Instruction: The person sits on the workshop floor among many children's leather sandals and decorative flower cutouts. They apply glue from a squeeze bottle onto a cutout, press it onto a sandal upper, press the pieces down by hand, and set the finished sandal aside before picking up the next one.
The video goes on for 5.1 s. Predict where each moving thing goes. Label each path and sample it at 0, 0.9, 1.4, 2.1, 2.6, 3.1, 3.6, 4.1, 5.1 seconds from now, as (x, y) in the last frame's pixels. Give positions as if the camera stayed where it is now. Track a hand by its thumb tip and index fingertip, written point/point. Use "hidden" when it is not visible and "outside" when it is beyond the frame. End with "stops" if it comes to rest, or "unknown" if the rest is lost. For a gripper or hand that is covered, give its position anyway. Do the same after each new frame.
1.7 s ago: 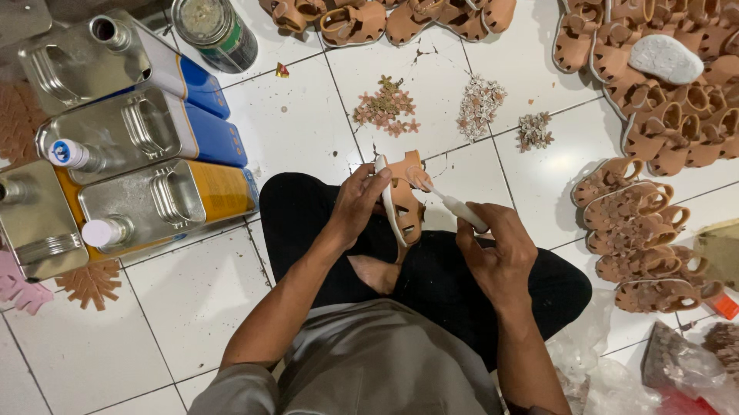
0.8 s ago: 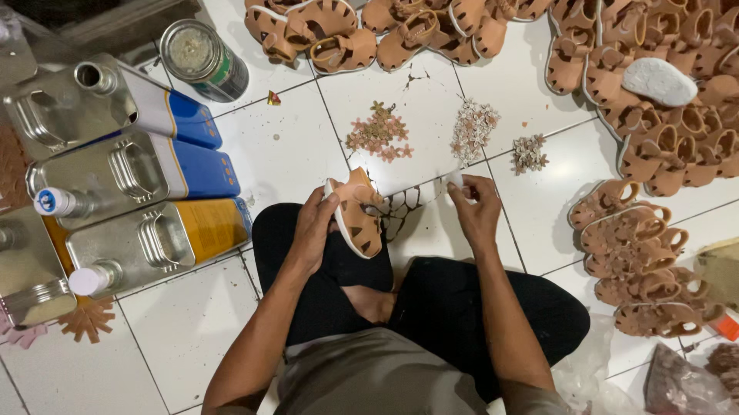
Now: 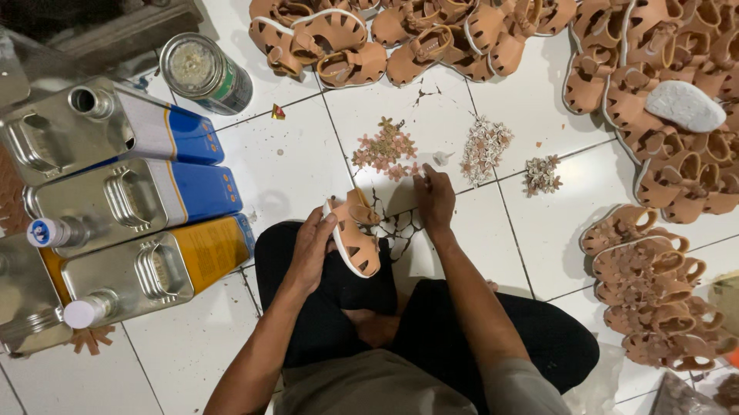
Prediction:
tan child's sandal with white sole: (353, 234) (383, 250) (396, 265) (401, 271) (402, 271) (399, 275) (405, 287) (404, 288) (417, 293)
tan flower cutout: hidden (425, 227) (424, 257) (415, 254) (416, 254) (420, 261) (422, 273) (422, 276) hidden
left hand: (332, 216)/(343, 203) (360, 234)/(371, 217) (376, 247)/(385, 229) (386, 255)/(389, 231) (388, 257)/(389, 230) (387, 255)/(391, 235) (399, 268)/(401, 246) (401, 267)/(400, 240) (411, 270)/(409, 242)
right hand: (415, 176)/(424, 166) (437, 232)/(435, 225) (438, 266)/(434, 260) (424, 258)/(432, 258) (425, 258)/(431, 258) (437, 259)/(444, 249) (425, 274)/(418, 274) (429, 286)/(421, 281) (436, 276)/(429, 275)

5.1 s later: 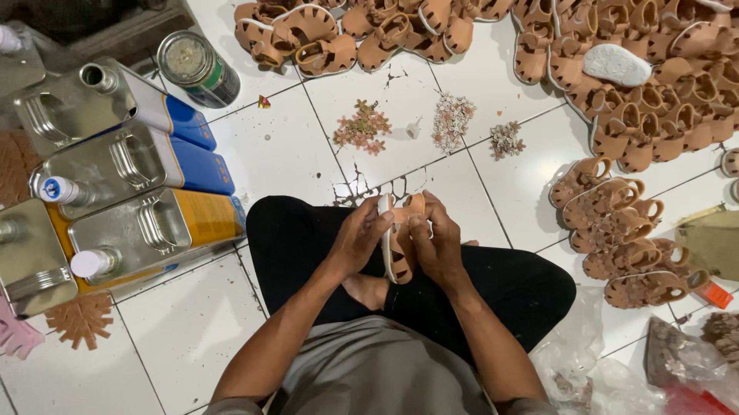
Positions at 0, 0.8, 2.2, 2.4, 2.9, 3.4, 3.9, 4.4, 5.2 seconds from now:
tan child's sandal with white sole: (400, 237) (392, 230) (371, 198) (370, 192) (361, 161) (378, 169) (390, 180) stops
small white glue squeeze bottle: (412, 130) (412, 130) (412, 130) (412, 130) (416, 136) (456, 197) (466, 229) (447, 236) (445, 236)
tan flower cutout: hidden (405, 215) (380, 204) (378, 201) (366, 174) (381, 185) (385, 200) stops
left hand: (391, 214)/(390, 199) (383, 209)/(379, 196) (344, 179)/(378, 180) (343, 171)/(379, 174) (333, 143)/(366, 142) (355, 150)/(380, 151) (364, 162)/(394, 160) stops
right hand: (413, 216)/(408, 218) (411, 216)/(421, 213) (383, 221)/(390, 204) (394, 215)/(398, 196) (406, 140)/(419, 132) (459, 200)/(453, 195) (466, 235)/(474, 219) (447, 238)/(456, 224) (443, 239)/(451, 225)

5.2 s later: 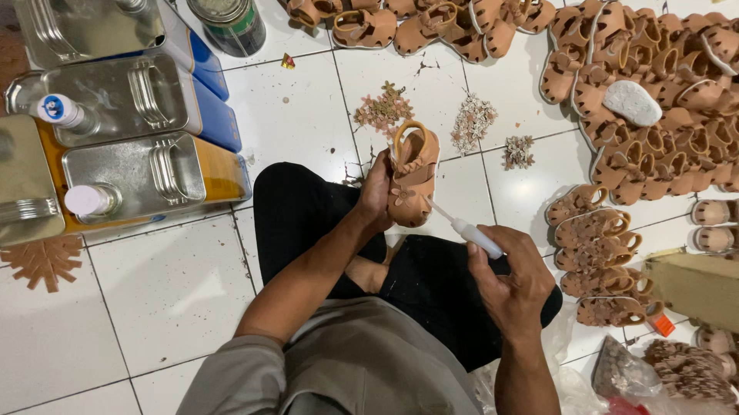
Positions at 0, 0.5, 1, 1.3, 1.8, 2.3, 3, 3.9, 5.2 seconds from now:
tan child's sandal with white sole: (412, 174) (412, 175) (410, 176) (409, 178) (397, 177) (361, 176) (358, 174) (352, 177) (408, 169)
small white glue squeeze bottle: (477, 237) (483, 239) (478, 238) (478, 238) (476, 239) (448, 173) (429, 130) stops
tan flower cutout: (402, 194) (400, 195) (397, 197) (395, 199) (382, 199) hidden hidden hidden (394, 191)
left hand: (388, 149)/(420, 152) (389, 152)/(416, 153) (389, 153)/(418, 155) (386, 154)/(415, 156) (378, 151)/(411, 160) (346, 155)/(377, 152) (348, 157)/(373, 156) (338, 156)/(365, 154) (388, 147)/(419, 153)
right hand: (472, 239)/(485, 227) (478, 237)/(492, 229) (474, 240)/(485, 227) (472, 239)/(484, 228) (470, 247)/(476, 234) (437, 179)/(445, 178) (424, 146)/(435, 139) (410, 151)/(418, 146) (449, 194)/(442, 193)

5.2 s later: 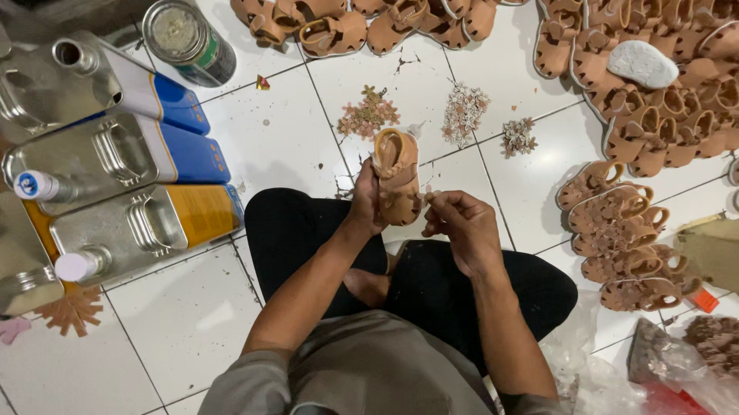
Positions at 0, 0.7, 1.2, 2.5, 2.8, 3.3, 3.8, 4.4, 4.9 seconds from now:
tan child's sandal with white sole: (397, 176) (405, 182) (406, 184) (417, 217) (415, 229) (415, 229) (416, 229) (409, 234) (380, 201)
tan flower cutout: (386, 201) (398, 202) (399, 203) hidden hidden hidden (396, 242) (381, 230) (369, 221)
tan flower cutout: (430, 196) (417, 205) (414, 206) (412, 237) (410, 250) (407, 250) (409, 250) (404, 255) (387, 220)
left hand: (373, 157)/(406, 158) (378, 161)/(408, 158) (379, 161)/(411, 162) (409, 181)/(433, 204) (413, 190)/(432, 215) (416, 193)/(430, 224) (416, 188)/(434, 216) (408, 192)/(426, 218) (360, 175)/(392, 182)
right hand: (438, 201)/(431, 201) (428, 204)/(428, 210) (424, 208)/(424, 212) (418, 242)/(417, 244) (414, 254)/(407, 252) (412, 255)/(408, 252) (421, 257)/(411, 253) (409, 258)/(400, 258) (416, 235)/(415, 216)

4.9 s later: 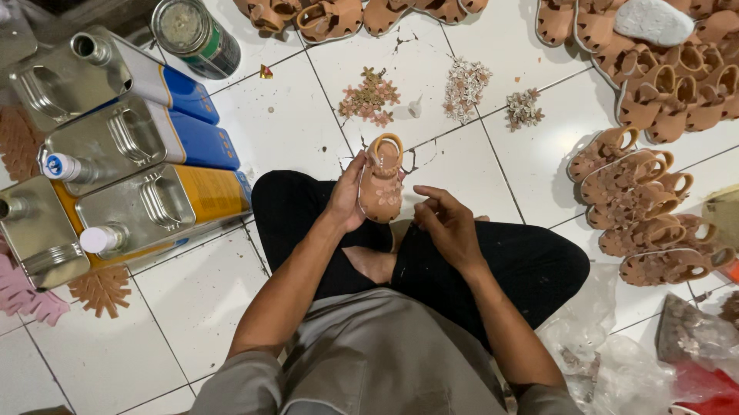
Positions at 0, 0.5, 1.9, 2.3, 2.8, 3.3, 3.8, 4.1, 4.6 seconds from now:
tan child's sandal with white sole: (382, 179) (381, 171) (377, 148) (377, 150) (379, 152) (382, 155) stops
small white glue squeeze bottle: (415, 108) (415, 108) (465, 187) (450, 190) (448, 189) (449, 192) (453, 194) stops
tan flower cutout: (372, 198) hidden (403, 137) (405, 140) (405, 141) stops
tan flower cutout: (389, 197) (388, 183) (400, 149) (399, 153) (399, 153) (403, 155) stops
left hand: (361, 153)/(393, 159) (356, 152)/(384, 153) (353, 169)/(352, 132) (355, 173)/(355, 137) (357, 174)/(357, 138) stops
right hand: (417, 208)/(415, 189) (388, 188)/(408, 172) (470, 191)/(479, 177) (456, 193)/(465, 179) (452, 193)/(460, 179) (455, 195)/(463, 182) (458, 199)/(465, 184) stops

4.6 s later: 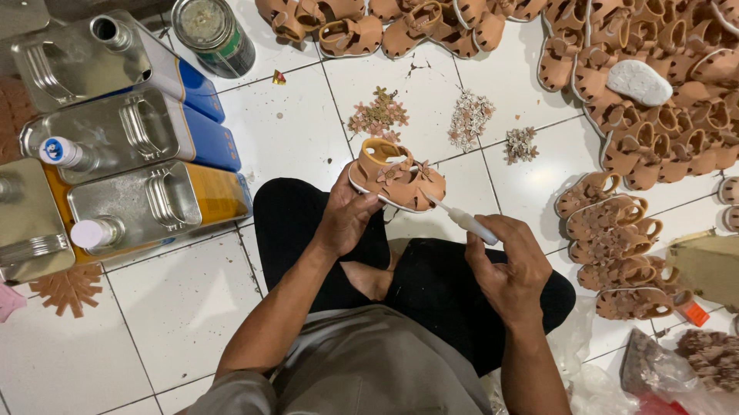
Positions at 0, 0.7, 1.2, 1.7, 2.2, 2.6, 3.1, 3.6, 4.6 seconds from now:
tan child's sandal with white sole: (397, 178) (397, 179) (399, 179) (395, 178) (383, 174) (344, 164) (338, 163) (342, 161) (351, 162)
small white glue squeeze bottle: (471, 225) (472, 224) (474, 226) (476, 227) (475, 223) (455, 179) (434, 137) stops
tan flower cutout: (424, 168) (422, 171) (425, 171) (422, 170) (409, 164) (367, 152) hidden hidden hidden
tan flower cutout: (417, 179) (415, 181) (419, 180) (416, 179) (403, 172) (361, 158) (357, 154) (362, 151) (371, 153)
left hand: (374, 196)/(374, 159) (372, 198)/(372, 159) (376, 196)/(375, 159) (373, 196)/(372, 157) (361, 192)/(359, 154) (325, 180)/(320, 145) (318, 178)/(315, 148) (323, 177)/(319, 144) (332, 176)/(330, 146)
right hand: (469, 228)/(482, 218) (471, 228)/(480, 218) (472, 229)/(481, 219) (470, 227)/(481, 216) (470, 231)/(475, 216) (445, 185)/(450, 180) (424, 148)/(436, 143) (404, 171)/(409, 166) (511, 159)/(520, 168)

